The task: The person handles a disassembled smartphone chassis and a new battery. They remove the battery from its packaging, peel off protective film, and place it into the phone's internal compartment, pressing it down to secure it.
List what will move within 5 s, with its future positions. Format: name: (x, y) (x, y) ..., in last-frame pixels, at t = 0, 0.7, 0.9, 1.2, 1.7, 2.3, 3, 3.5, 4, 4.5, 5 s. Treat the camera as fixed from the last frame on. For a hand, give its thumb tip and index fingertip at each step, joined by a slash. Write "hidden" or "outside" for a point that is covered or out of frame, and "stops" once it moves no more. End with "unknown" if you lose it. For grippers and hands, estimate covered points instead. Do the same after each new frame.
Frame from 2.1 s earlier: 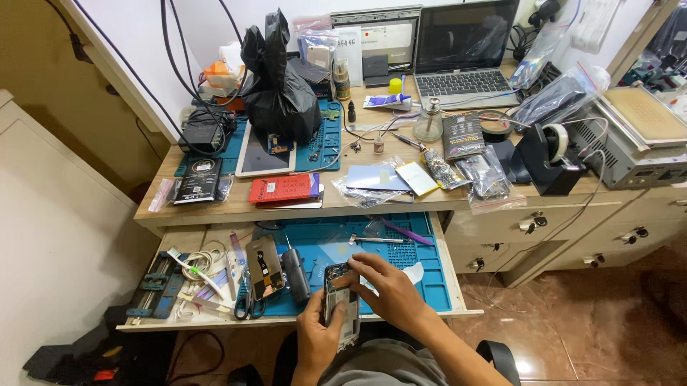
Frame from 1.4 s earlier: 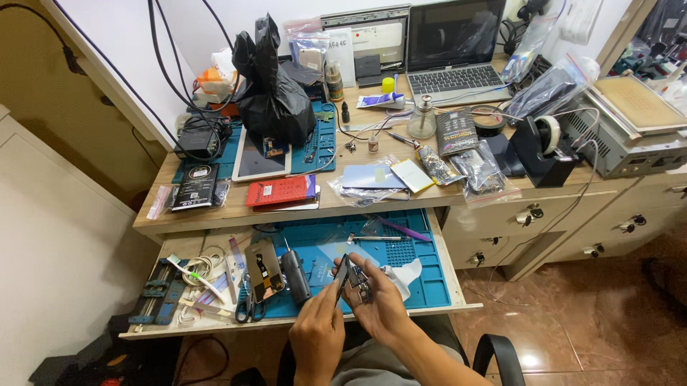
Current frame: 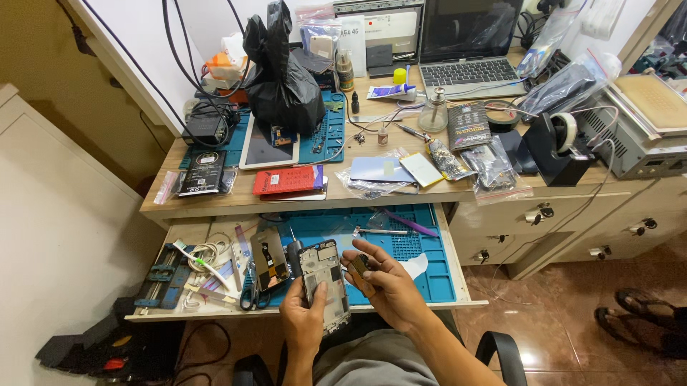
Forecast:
disassembled smartphone chassis: (325, 285) (343, 284) (348, 286) (349, 288) (341, 298) (345, 300) (344, 302) (349, 306) stops
phone motherboard with copper shield: (362, 270) (362, 265) (362, 273) (362, 271) (328, 265) (332, 266) (333, 268) (342, 273) stops
left hand: (324, 284)/(322, 274) (355, 298)/(349, 271) (360, 300)/(356, 270) (356, 295)/(355, 272) (322, 282)/(330, 291) (326, 284)/(336, 278) (326, 282)/(334, 291) (342, 288)/(346, 280) (345, 293)/(327, 265) stops
right hand: (363, 274)/(354, 243) (359, 282)/(357, 238) (369, 259)/(361, 236) (384, 249)/(365, 232) (362, 273)/(360, 236) (351, 270)/(347, 266) (354, 269)/(351, 267) (357, 263)/(357, 264) stops

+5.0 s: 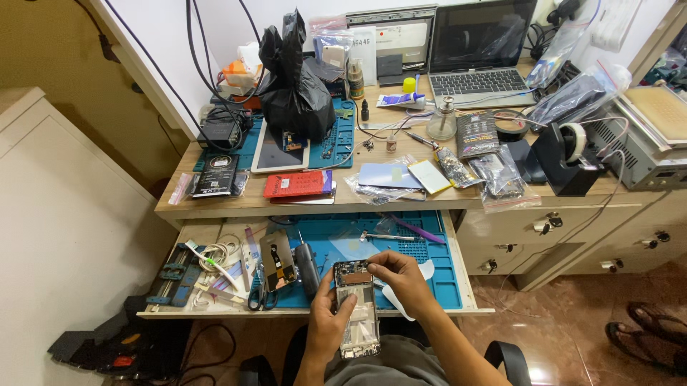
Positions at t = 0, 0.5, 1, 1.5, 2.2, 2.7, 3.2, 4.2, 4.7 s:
disassembled smartphone chassis: (356, 309) (356, 307) (355, 305) (357, 308) (360, 309) (353, 309) (344, 289) (346, 273) (344, 273)
phone motherboard with copper shield: (353, 274) (351, 273) (353, 275) (353, 280) (352, 283) (342, 275) (322, 265) (317, 267) (316, 267)
left hand: (354, 295)/(335, 266) (351, 293)/(336, 265) (349, 290)/(335, 265) (346, 291)/(350, 277) (355, 294)/(352, 276) (336, 283)/(326, 270) (320, 275)/(316, 263) stops
right hand: (368, 266)/(367, 267) (363, 271)/(362, 256) (364, 278)/(363, 253) (363, 279)/(363, 279) (362, 277)/(360, 278) (357, 274)/(359, 282) (362, 282)/(357, 268) (337, 293)/(341, 293) (344, 283)/(347, 285)

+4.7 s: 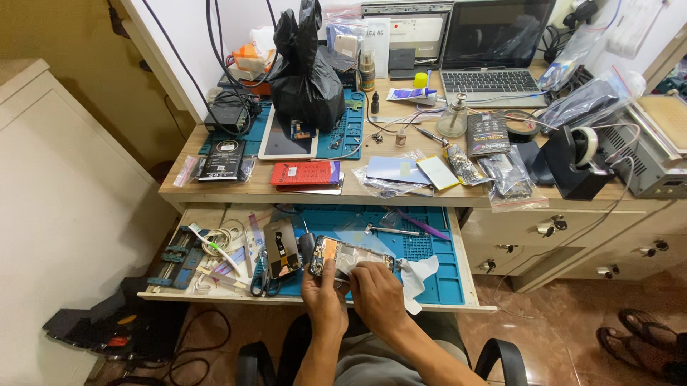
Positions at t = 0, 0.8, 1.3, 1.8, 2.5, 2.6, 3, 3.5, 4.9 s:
disassembled smartphone chassis: (351, 263) (343, 263) (343, 261) (343, 261) (345, 263) (345, 264) (348, 272) (348, 276) (330, 275)
phone motherboard with copper shield: (323, 255) (316, 255) (314, 256) (314, 257) (318, 257) (319, 256) (322, 258) (324, 254) (300, 253)
left hand: (329, 261)/(326, 253) (321, 262)/(317, 250) (319, 263)/(314, 254) (319, 262)/(316, 255) (325, 261)/(317, 251) (324, 261)/(317, 251) (326, 263)/(319, 250) (326, 260)/(322, 249) (299, 261)/(299, 260)
right hand: (351, 273)/(354, 274) (351, 280)/(358, 265) (361, 277)/(371, 250) (363, 271)/(369, 270) (366, 273)/(371, 270) (369, 270)/(373, 271) (381, 269)/(376, 262) (378, 264)/(380, 265) (376, 251)/(361, 249)

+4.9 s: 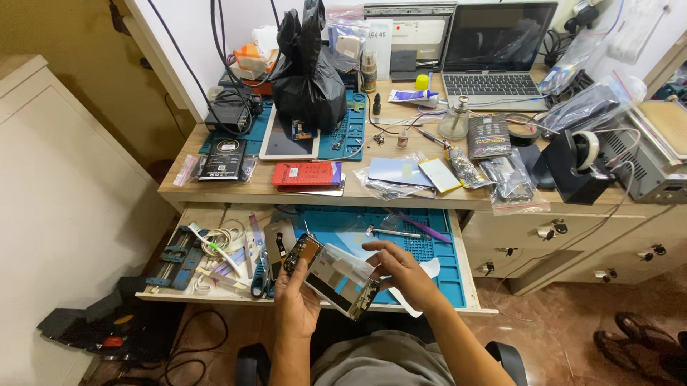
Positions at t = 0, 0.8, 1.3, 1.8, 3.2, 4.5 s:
disassembled smartphone chassis: (332, 277) (299, 286) (295, 283) (305, 282) (338, 291) (338, 299)
phone motherboard with copper shield: (302, 254) (275, 258) (271, 255) (288, 252) (349, 269) (353, 271)
red and purple packaging box: (307, 175) (295, 173) (292, 167) (318, 190) (359, 251) (372, 250)
black replacement panel with gold back: hidden hidden hidden hidden (357, 248) (381, 209)
left hand: (301, 262)/(301, 261) (275, 262)/(276, 256) (270, 259)/(273, 250) (288, 256)/(290, 253) (347, 275)/(357, 263) (354, 274)/(363, 266)
right hand: (379, 253)/(363, 250) (305, 192)/(305, 163) (309, 180)/(306, 163) (334, 207)/(327, 205) (369, 280)/(354, 237) (377, 204)/(374, 209)

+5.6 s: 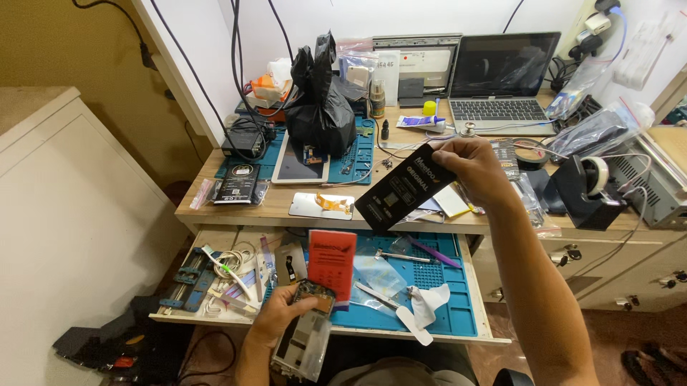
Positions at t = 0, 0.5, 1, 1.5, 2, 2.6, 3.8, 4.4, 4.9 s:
disassembled smartphone chassis: (304, 330) (288, 325) (340, 331) (359, 343) (365, 344) (361, 308) (370, 330) (367, 321) (374, 327)
phone motherboard with copper shield: (316, 296) (289, 288) (341, 287) hidden hidden hidden hidden hidden hidden
red and purple packaging box: (331, 266) (312, 259) stops
black replacement panel with gold back: (405, 188) (409, 222) (399, 269) (396, 283) (373, 273) (373, 261) (423, 274) (422, 286) (415, 292)
left hand: (318, 300)/(321, 297) (290, 287)/(288, 277) (343, 291)/(332, 277) (334, 280)/(368, 291) (367, 292)/(376, 287) (372, 288)/(365, 277) (361, 284)/(376, 288) (355, 291)/(354, 285) (370, 291)/(364, 285)
right hand: (435, 156)/(435, 162) (432, 189)/(434, 198) (417, 226)/(431, 237) (409, 240)/(420, 249) (390, 220)/(381, 218) (364, 274)/(380, 226) (449, 274)/(405, 246) (442, 288)/(409, 259) (436, 292)/(400, 266)

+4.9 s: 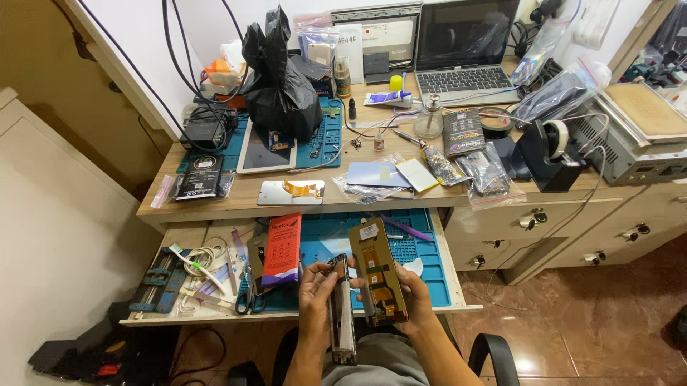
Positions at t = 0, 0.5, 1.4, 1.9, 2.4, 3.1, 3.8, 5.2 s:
disassembled smartphone chassis: (342, 310) (333, 305) (347, 341) (349, 341) (347, 342) (346, 343) (345, 343) (335, 336)
black replacement panel with gold back: (378, 271) (382, 273) (349, 292) (346, 290) (339, 290) (337, 292) (336, 293) (330, 283)
left hand: (336, 275)/(330, 269) (321, 276)/(321, 269) (341, 276)/(341, 295) (342, 277)/(346, 283) (337, 275)/(342, 276) (336, 277)/(340, 276) (335, 277)/(335, 272) (327, 272)/(329, 274)
right hand: (397, 269)/(363, 247) (403, 265)/(374, 254) (363, 284)/(350, 271) (361, 289)/(365, 288) (353, 288)/(356, 285) (347, 294)/(347, 290) (343, 303)/(343, 301) (335, 321)/(337, 319)

